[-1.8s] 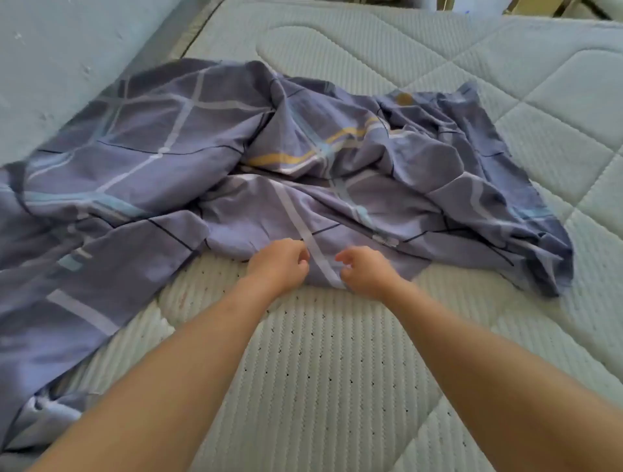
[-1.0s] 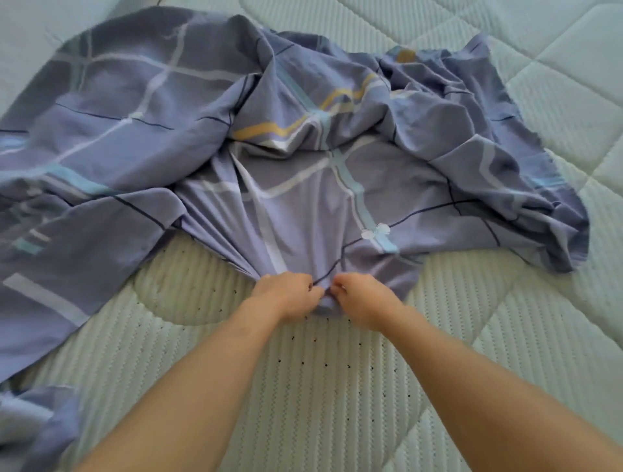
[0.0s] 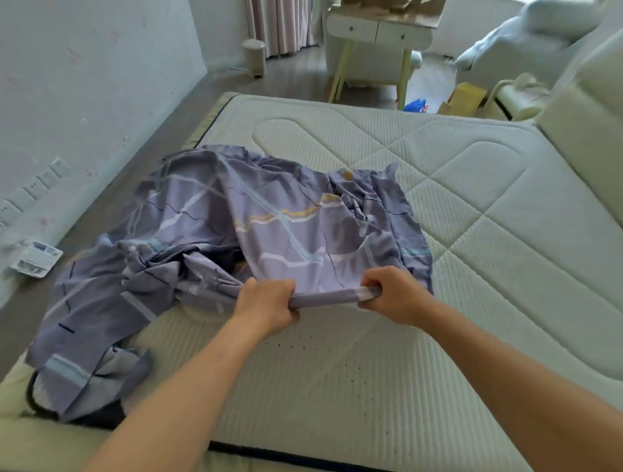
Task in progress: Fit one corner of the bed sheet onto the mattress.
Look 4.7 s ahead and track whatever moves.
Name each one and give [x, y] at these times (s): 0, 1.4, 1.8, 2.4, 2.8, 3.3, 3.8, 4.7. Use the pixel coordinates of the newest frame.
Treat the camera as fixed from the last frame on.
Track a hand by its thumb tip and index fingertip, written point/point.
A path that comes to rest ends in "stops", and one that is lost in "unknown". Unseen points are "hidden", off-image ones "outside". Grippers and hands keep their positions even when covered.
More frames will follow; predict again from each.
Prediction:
purple plaid bed sheet: [243, 234] [266, 283] [256, 261] [232, 264] [219, 272] [195, 273] [207, 280] [300, 294]
left hand: [292, 304]/[288, 299] [416, 288]/[424, 286] [370, 253]/[364, 247] [343, 227]/[357, 217] [272, 234]/[282, 229] [453, 221]/[443, 208] [394, 226]/[399, 238] [543, 287]/[550, 307]
right hand: [359, 303]/[368, 300] [487, 286]/[485, 281] [526, 243]/[519, 252] [467, 205]/[443, 204] [613, 204]/[582, 198] [421, 238]/[439, 239] [493, 263]/[498, 254] outside

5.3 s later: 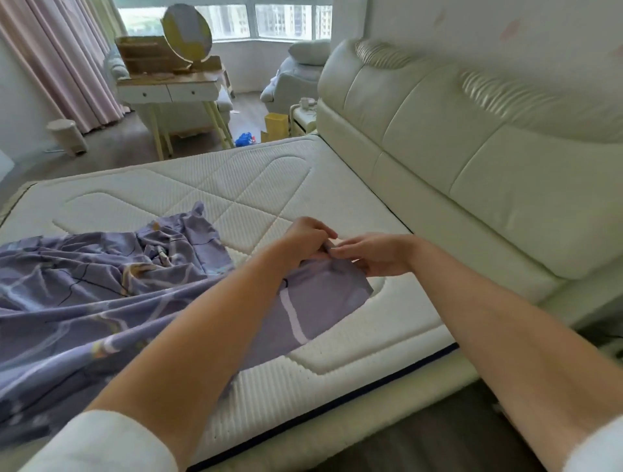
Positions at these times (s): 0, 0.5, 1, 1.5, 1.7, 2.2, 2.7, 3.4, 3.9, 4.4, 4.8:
purple plaid bed sheet: [146, 307] [235, 272] [336, 238] [462, 282] [455, 281] [434, 265] [406, 255] [408, 295] [409, 305] [400, 319] [353, 317]
left hand: [323, 245]/[338, 243] [391, 235]/[386, 240] [495, 213]/[490, 216] [499, 229]/[492, 237] [479, 231]/[465, 236] [448, 223]/[445, 225] [491, 251]/[488, 254] [470, 286]/[473, 292] [466, 292]/[468, 288] [388, 281]/[390, 281] [379, 293]/[378, 292]
right hand: [330, 251]/[323, 263] [412, 241]/[399, 244] [502, 228]/[498, 234] [556, 236]/[555, 245] [550, 248]/[544, 256] [532, 226]/[526, 229] [544, 296]/[539, 303] [519, 330]/[516, 340] [499, 329]/[502, 333] [438, 280]/[433, 282] [407, 292]/[408, 292]

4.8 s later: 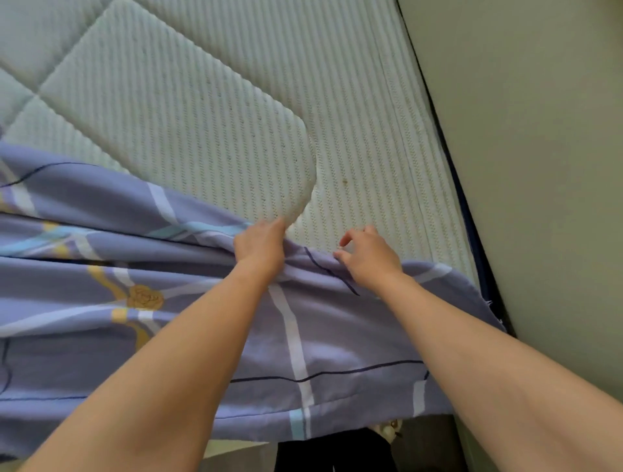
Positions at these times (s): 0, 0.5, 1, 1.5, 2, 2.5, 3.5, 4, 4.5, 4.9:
purple plaid bed sheet: [175, 302] [113, 296] [100, 295] [109, 240] [94, 237] [111, 229] [215, 98] [244, 167] [236, 206] [216, 231]
left hand: [272, 240]/[279, 232] [273, 260]/[269, 262] [242, 250]/[242, 255] [295, 106]/[296, 111] [292, 127]/[297, 133] [224, 174]/[233, 180] outside [393, 102]/[387, 63] [361, 165]/[353, 127] [331, 298]/[313, 232]
right hand: [337, 249]/[343, 245] [290, 255]/[311, 268] [294, 226]/[297, 236] [321, 148]/[325, 185] [294, 140]/[287, 175] [307, 138]/[300, 152] [478, 26]/[464, 16] [420, 111]/[425, 68] [403, 150]/[398, 116] [352, 281]/[355, 228]

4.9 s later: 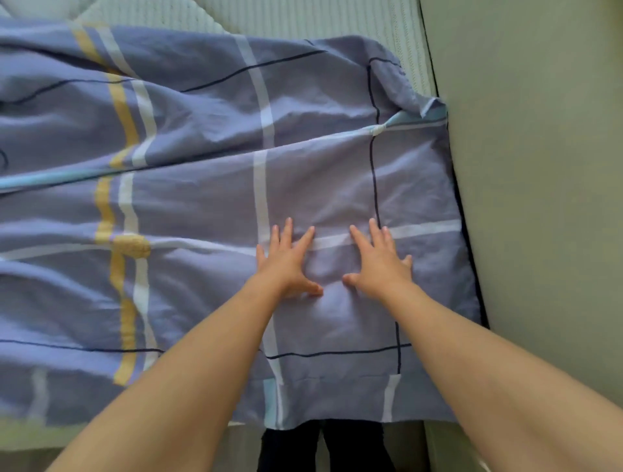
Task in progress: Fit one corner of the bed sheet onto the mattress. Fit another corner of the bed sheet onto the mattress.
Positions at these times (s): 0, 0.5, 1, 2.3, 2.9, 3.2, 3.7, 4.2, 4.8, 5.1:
purple plaid bed sheet: [214, 209] [167, 230] [54, 234] outside outside outside outside outside outside outside
left hand: [320, 289]/[310, 223] [273, 295]/[256, 247] [114, 331]/[104, 298] outside outside outside outside outside outside outside
right hand: [343, 275]/[352, 224] [340, 275]/[349, 228] [158, 333]/[158, 298] outside outside outside outside outside outside outside

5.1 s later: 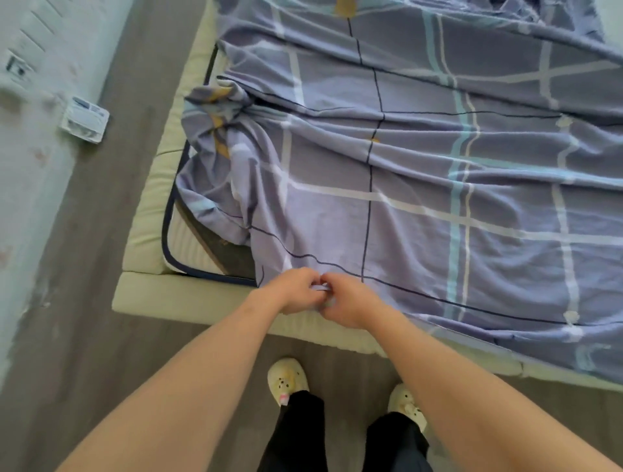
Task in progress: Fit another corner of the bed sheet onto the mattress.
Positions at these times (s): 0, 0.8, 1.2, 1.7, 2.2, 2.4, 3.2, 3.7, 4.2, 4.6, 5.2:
purple plaid bed sheet: [414, 156] [373, 130] [331, 126] [286, 104] [290, 67] [279, 43] [220, 34] [200, 39] [161, 39] [139, 80] [124, 112]
left hand: [324, 290]/[312, 301] [227, 250]/[232, 230] [212, 215]/[214, 216] [139, 211]/[149, 206] [131, 167]/[127, 171] [138, 154]/[129, 154] [57, 163]/[69, 166] [56, 159]/[67, 167] [23, 197]/[49, 209] outside/[5, 249] outside
right hand: [324, 306]/[319, 288] [298, 273]/[291, 260] [218, 243]/[226, 219] [183, 210]/[183, 221] [170, 196]/[175, 170] [120, 161]/[137, 151] [88, 225]/[75, 218] [67, 229]/[68, 223] outside outside/[12, 314] outside/[29, 360]

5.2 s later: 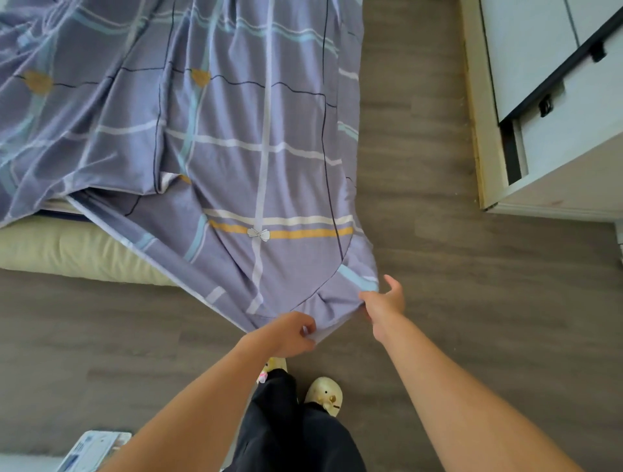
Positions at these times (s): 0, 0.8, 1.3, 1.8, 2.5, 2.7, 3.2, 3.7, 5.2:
purple plaid bed sheet: [195, 107] [222, 142] [181, 130] [107, 89] [110, 129] [98, 125] [52, 88] outside outside
left hand: [313, 341]/[313, 335] [316, 365]/[321, 367] [274, 332]/[282, 329] [71, 247]/[88, 244] [82, 220]/[84, 212] [66, 224]/[66, 218] outside/[1, 214] outside outside
right hand: [363, 296]/[386, 276] [385, 319]/[384, 326] [332, 300]/[332, 299] [151, 247]/[148, 244] [87, 222]/[98, 215] [80, 220]/[86, 223] [30, 242]/[32, 239] outside outside

